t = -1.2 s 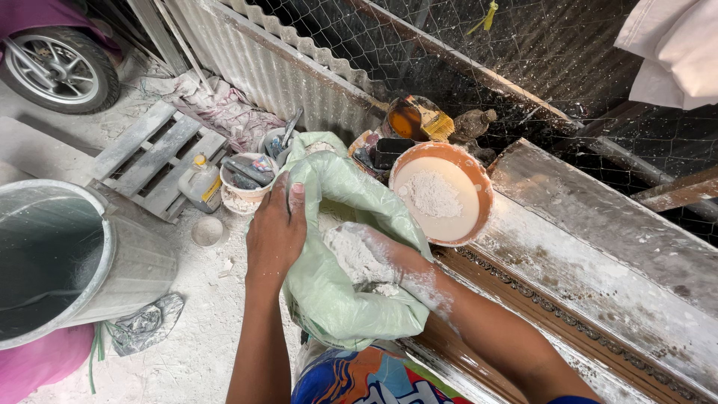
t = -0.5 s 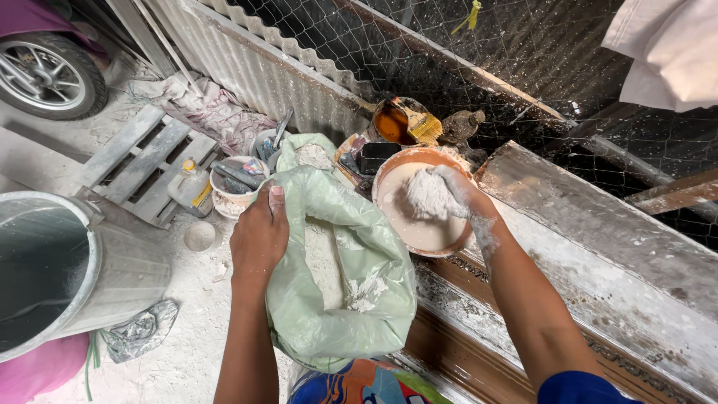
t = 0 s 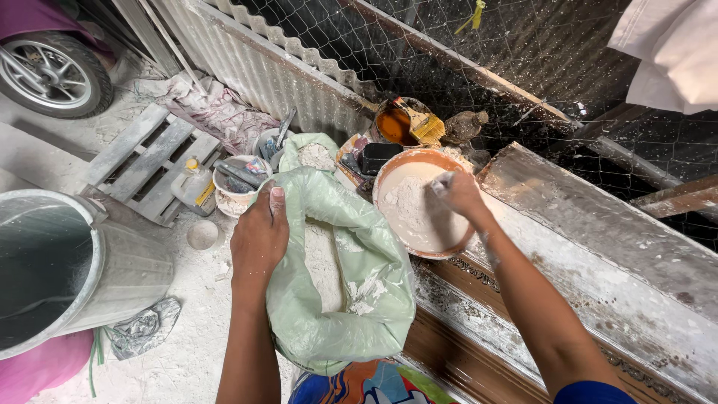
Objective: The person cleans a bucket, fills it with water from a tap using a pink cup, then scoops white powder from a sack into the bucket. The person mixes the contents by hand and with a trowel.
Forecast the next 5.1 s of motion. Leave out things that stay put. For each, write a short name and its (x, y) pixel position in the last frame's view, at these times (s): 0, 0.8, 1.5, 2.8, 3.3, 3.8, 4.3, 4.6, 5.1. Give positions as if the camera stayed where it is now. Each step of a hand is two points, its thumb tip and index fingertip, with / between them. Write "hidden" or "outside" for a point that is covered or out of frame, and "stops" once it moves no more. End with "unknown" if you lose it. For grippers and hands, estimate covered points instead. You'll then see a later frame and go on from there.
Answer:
left hand: (278, 190)/(271, 185) (295, 203)/(270, 184) (298, 203)/(273, 184) (305, 196)/(269, 189) (317, 210)/(305, 182) (321, 208)/(309, 180) (322, 204)/(308, 178) (320, 204)/(306, 179) (330, 198)/(302, 187)
right hand: (438, 190)/(433, 187) (305, 265)/(300, 252) (325, 238)/(315, 251) (426, 204)/(422, 199) (351, 269)/(349, 260) (336, 283)/(338, 273) (385, 205)/(372, 211) (447, 188)/(441, 190) (436, 194)/(436, 190)

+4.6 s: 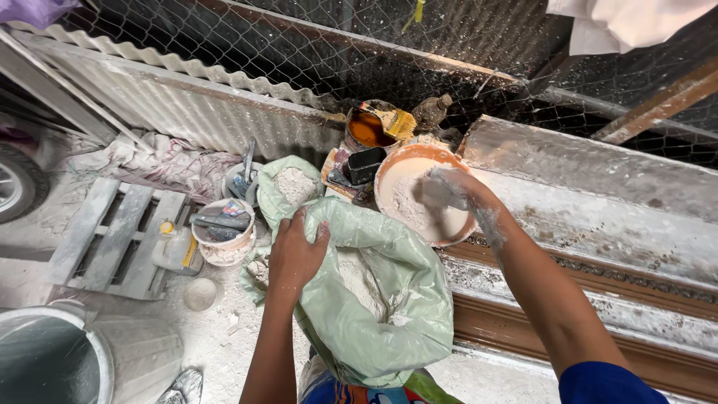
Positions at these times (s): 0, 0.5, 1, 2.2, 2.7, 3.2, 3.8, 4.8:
light green sack of white powder: (368, 287) (370, 291) (367, 298) (352, 390) outside outside outside outside
left hand: (325, 227)/(301, 207) (333, 218)/(300, 215) (317, 247)/(309, 234) outside outside outside outside (347, 269)/(347, 257)
right hand: (429, 172)/(423, 176) (424, 182)/(421, 177) (427, 311)/(444, 297) (429, 284)/(428, 276) (301, 356)/(298, 345) (218, 370)/(217, 354) outside/(250, 387) (383, 296)/(380, 280)

